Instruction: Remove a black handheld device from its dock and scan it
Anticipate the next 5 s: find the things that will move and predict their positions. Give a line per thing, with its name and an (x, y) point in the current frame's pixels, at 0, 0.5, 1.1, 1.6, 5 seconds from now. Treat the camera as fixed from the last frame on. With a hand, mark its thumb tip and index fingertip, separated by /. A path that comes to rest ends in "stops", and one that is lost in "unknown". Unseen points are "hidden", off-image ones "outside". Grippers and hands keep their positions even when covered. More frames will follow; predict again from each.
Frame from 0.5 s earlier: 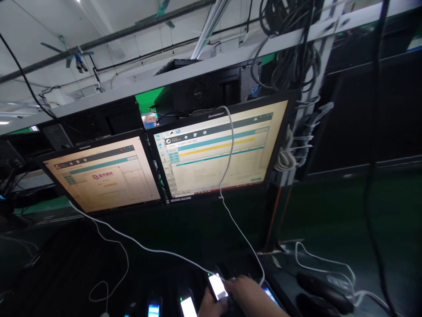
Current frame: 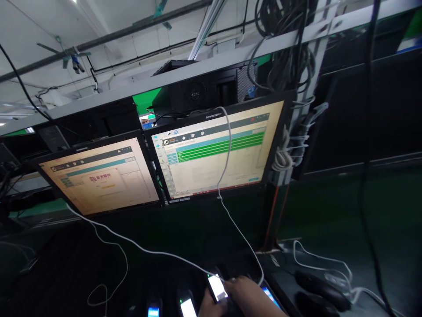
white USB cable: (142, 249) (143, 251) (152, 234) (159, 238) (147, 260)
white USB cable: (219, 189) (220, 188) (225, 186) (216, 196) (212, 205)
black handheld device with white screen: (218, 288) (218, 289) (228, 291) (214, 226) (214, 226)
left hand: (228, 301)/(222, 282) (225, 298)/(220, 282) (239, 306)/(225, 279) outside unknown
right hand: (235, 294)/(227, 297) (234, 296)/(229, 301) (253, 270)/(250, 277) (259, 273)/(249, 270) (229, 302)/(220, 297)

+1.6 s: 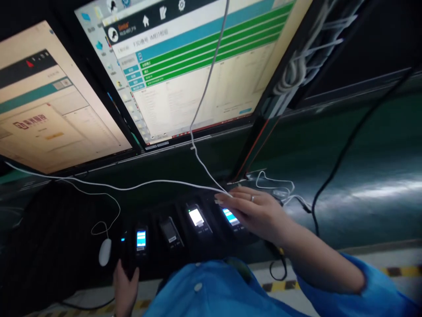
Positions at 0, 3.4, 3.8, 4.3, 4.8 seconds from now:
barcode scanner with blue light: (123, 240) hidden (141, 248) (123, 243) (121, 244)
white USB cable: (125, 188) (120, 208) (119, 211) (121, 210) (116, 212)
white USB cable: (192, 132) (200, 135) (205, 134) (209, 132) (206, 136)
right hand: (226, 203)/(218, 201) (196, 225)/(189, 224) (185, 231)/(178, 230) (181, 239)/(175, 235) (175, 245)/(171, 240)

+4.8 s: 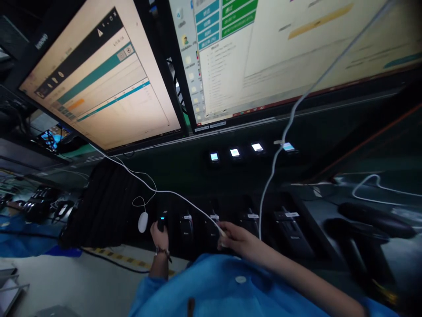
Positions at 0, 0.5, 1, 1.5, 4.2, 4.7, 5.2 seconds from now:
black handheld device with label: (187, 228) (185, 227) (178, 246) (181, 243) (178, 205) (180, 202) (180, 202)
black handheld device with label: (292, 232) (292, 232) (292, 232) (292, 232) (292, 232) (300, 222) (298, 217)
black barcode scanner: (356, 242) (356, 242) (356, 242) (356, 242) hidden hidden (363, 221)
white USB cable: (158, 191) (155, 190) (155, 193) (161, 183) (143, 169) stops
white USB cable: (295, 107) (302, 116) (295, 121) (296, 115) (307, 85) (365, 67) (365, 67)
right hand: (220, 236)/(213, 230) (199, 242)/(201, 242) (193, 239)/(197, 240) (191, 241)/(199, 246) (323, 211)/(299, 206) unknown

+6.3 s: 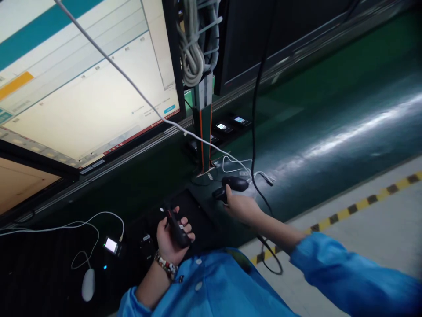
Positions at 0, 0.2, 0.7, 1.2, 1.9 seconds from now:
black handheld device with label: (177, 229) (175, 223) (181, 228) (183, 230) (187, 215)
black barcode scanner: (222, 195) (220, 196) (230, 196) stops
white USB cable: (163, 120) (163, 120) (142, 132) (136, 135) (123, 143)
left hand: (170, 218)/(178, 212) (166, 214)/(180, 213) (163, 214)/(187, 213) (168, 217)/(188, 213) (178, 207)/(191, 211)
right hand: (228, 205)/(227, 187) (226, 204)/(226, 189) (206, 226)/(195, 226) (203, 235)/(197, 243) (201, 215)/(199, 223)

